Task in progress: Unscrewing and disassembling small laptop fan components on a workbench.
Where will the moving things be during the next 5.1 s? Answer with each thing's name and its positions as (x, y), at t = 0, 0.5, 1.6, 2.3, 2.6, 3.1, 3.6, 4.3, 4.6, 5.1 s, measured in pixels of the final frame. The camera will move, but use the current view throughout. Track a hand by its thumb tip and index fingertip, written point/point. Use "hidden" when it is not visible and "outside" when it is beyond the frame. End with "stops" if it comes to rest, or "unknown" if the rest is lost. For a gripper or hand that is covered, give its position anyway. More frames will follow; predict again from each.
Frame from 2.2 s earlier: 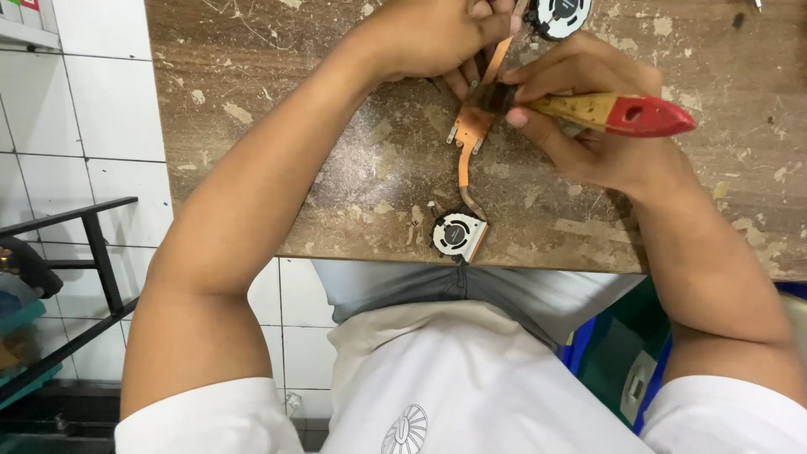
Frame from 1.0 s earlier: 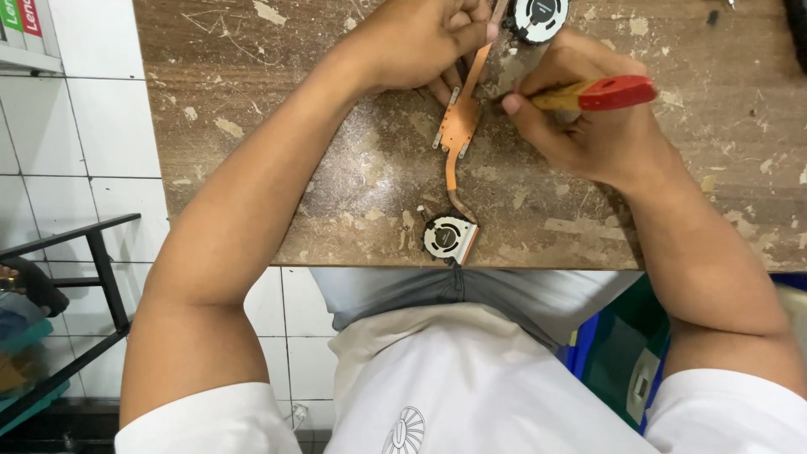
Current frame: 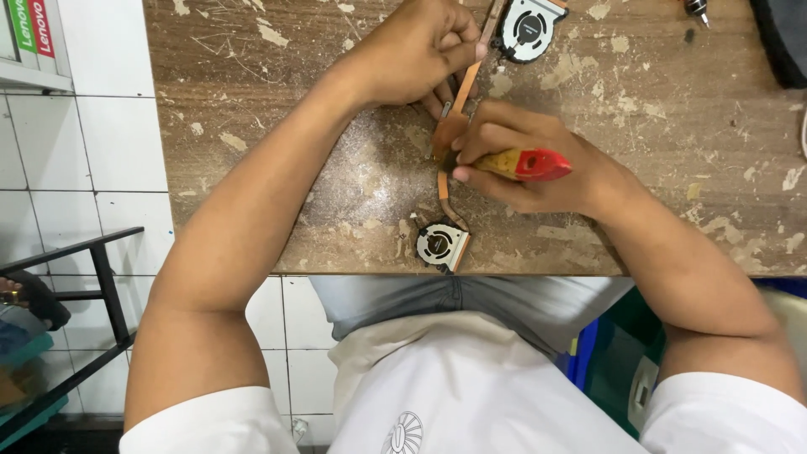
paintbrush with red-tipped wooden handle: (504, 163) (498, 145) (510, 144) (516, 119) (525, 115) (532, 132) (536, 113) (588, 64) (606, 46) (576, 56)
copper laptop heatsink with two fans: (449, 134) (454, 123) (450, 135) (450, 137) (449, 137) (451, 135) (452, 131) (469, 98) (493, 79) (497, 95)
left hand: (489, 48)/(471, 64) (486, 47)/(473, 61) (482, 46)/(469, 66) (483, 48)/(465, 68) (484, 46)/(461, 65) (486, 54)/(472, 66) (487, 48)/(475, 65) (477, 65)/(480, 58) (486, 51)/(481, 38) (472, 56)/(457, 72)
right hand: (457, 175)/(466, 165) (442, 159)/(457, 148) (459, 164)/(478, 154) (460, 124)/(476, 122) (466, 130)/(479, 124) (472, 152)/(483, 145) (482, 117)/(497, 110) (513, 70)/(540, 80) (532, 52)/(560, 60) (516, 78)/(535, 75)

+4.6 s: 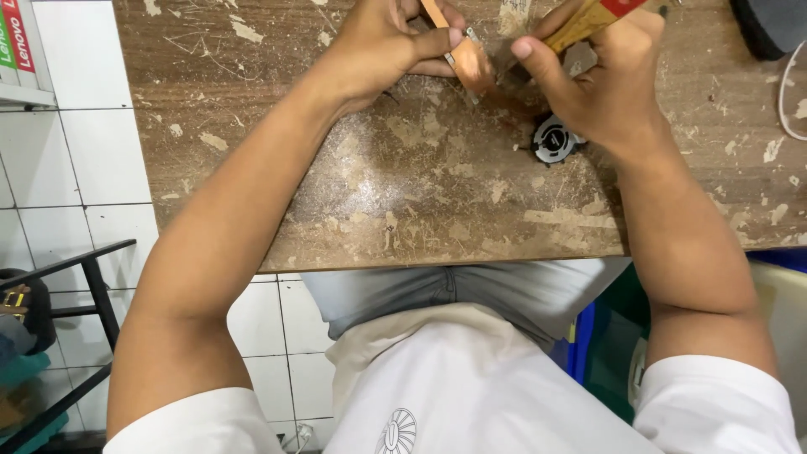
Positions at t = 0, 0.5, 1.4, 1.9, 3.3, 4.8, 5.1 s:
paintbrush with red-tipped wooden handle: (580, 25) (552, 37) (579, 29) (539, 72) (606, 35) (597, 20) (604, 20)
copper laptop heatsink with two fans: (472, 66) (477, 82) (464, 104) (455, 115) (462, 112) stops
left hand: (462, 37)/(457, 25) (449, 44)/(436, 60) (465, 131)/(472, 84) (466, 133)/(426, 103) (465, 131)/(428, 108) (463, 128)/(425, 114) (470, 127)/(426, 114)
right hand: (508, 36)/(536, 42) (494, 63)/(512, 59) (517, 44)/(538, 44) (483, 105)/(498, 98) (550, 69)/(546, 62) (548, 39)/(552, 38) (544, 52)/(550, 47)

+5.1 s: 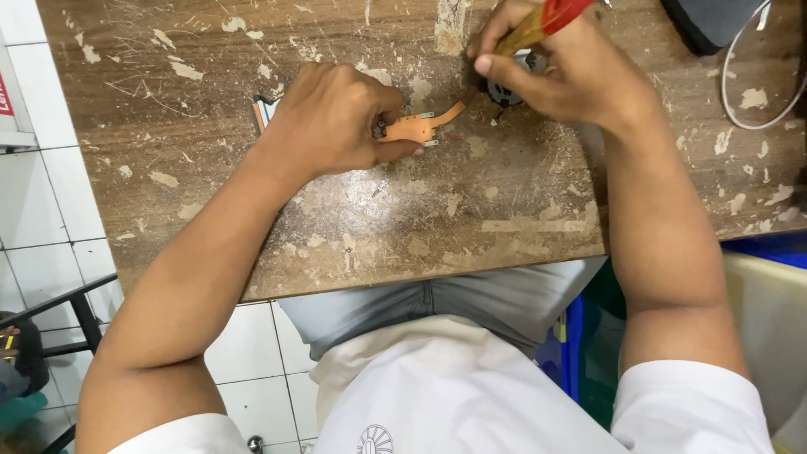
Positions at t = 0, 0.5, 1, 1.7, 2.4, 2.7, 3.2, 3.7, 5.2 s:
paintbrush with red-tipped wooden handle: (527, 32) (528, 23) (543, 11) (504, 48) (505, 43) (488, 50) (472, 81) (473, 79) (503, 88)
copper laptop heatsink with two fans: (407, 130) (407, 130) (371, 138) (338, 165) stops
left hand: (417, 142)/(371, 134) (408, 143)/(366, 133) (374, 155)/(338, 136) (411, 127)/(399, 95) (417, 136)/(422, 77) (415, 135)/(419, 85) (412, 134)/(406, 95) stops
right hand: (475, 66)/(479, 61) (494, 44)/(534, 45) (498, 30)/(516, 35) (443, 79)/(456, 68) (460, 47)/(480, 61) (442, 58)/(458, 63) (433, 95)/(457, 96) (424, 100)/(449, 96) (462, 121)/(460, 114)

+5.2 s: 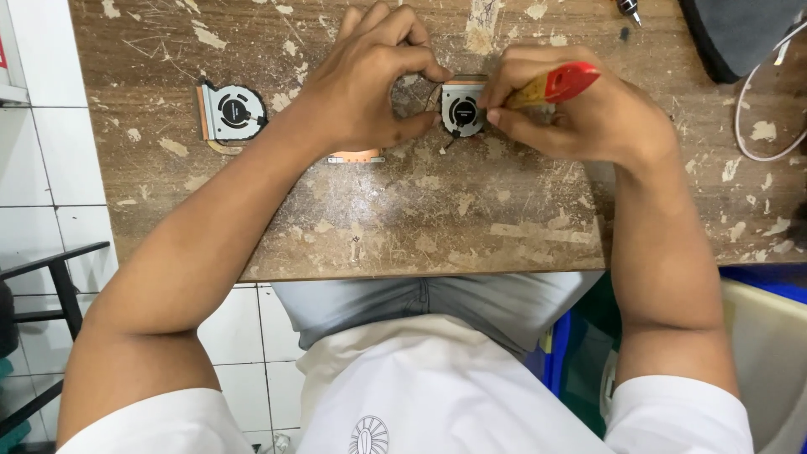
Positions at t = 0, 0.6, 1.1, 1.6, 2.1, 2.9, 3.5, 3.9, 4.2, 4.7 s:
paintbrush with red-tipped wooden handle: (535, 92) (510, 106) (513, 92) (532, 78) (565, 38) (502, 115) (492, 121) (543, 36) (541, 33) (550, 22)
left hand: (436, 128)/(438, 88) (433, 130)/(437, 90) (435, 130)/(438, 87) (438, 129)/(439, 87) (434, 130)/(445, 74) (430, 128)/(444, 79) (428, 124)/(444, 77) (443, 159)/(455, 145) (439, 155)/(460, 153) (417, 125)/(464, 148)
right hand: (489, 121)/(488, 113) (458, 128)/(462, 128) (465, 126)/(464, 117) (481, 100)/(487, 96) (517, 50)/(526, 63) (454, 152)/(471, 146) (453, 167)/(467, 160) (491, 48)/(511, 60) (488, 54)/(507, 63) (496, 51)/(510, 58)

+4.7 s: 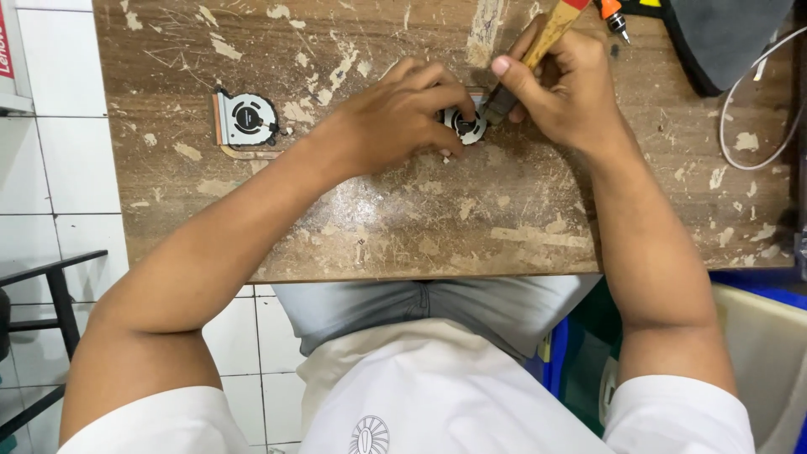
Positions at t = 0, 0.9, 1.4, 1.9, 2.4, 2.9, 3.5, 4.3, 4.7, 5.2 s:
paintbrush with red-tipped wooden handle: (546, 38) (513, 78) (517, 79) (573, 33) (525, 75) (522, 83) (528, 91) (536, 84) (525, 89) (526, 86)
left hand: (421, 133)/(466, 155) (453, 146)/(460, 139) (461, 151)/(458, 142) (447, 114)/(445, 112) stops
right hand: (496, 64)/(510, 71) (497, 125)/(497, 124) (482, 130)/(495, 125) (505, 53)/(516, 46) (475, 79)/(494, 78) (473, 86)/(491, 93) (470, 103)/(488, 105) (478, 93)/(496, 101) (475, 98)/(492, 106) (470, 98)/(489, 102)

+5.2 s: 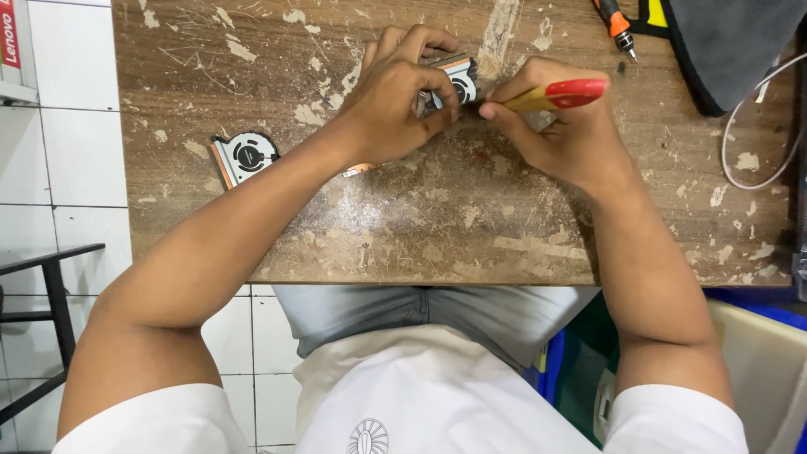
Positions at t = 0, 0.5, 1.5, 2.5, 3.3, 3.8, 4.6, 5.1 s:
paintbrush with red-tipped wooden handle: (536, 98) (535, 98) (575, 65) (561, 60) (551, 57) (556, 57) (567, 57) (564, 57)
left hand: (456, 120)/(451, 122) (457, 119)/(450, 122) (454, 123)/(451, 120) (453, 131)/(450, 121) (456, 134)/(457, 124) (454, 136)/(456, 131) (458, 110)/(460, 105) (459, 121)/(456, 115)
right hand: (479, 107)/(498, 112) (481, 106)/(499, 114) (508, 72)/(522, 82) (505, 78)/(515, 89) (493, 81)/(499, 83) (497, 79)/(508, 85) (502, 74)/(512, 78) (502, 76)/(513, 79)

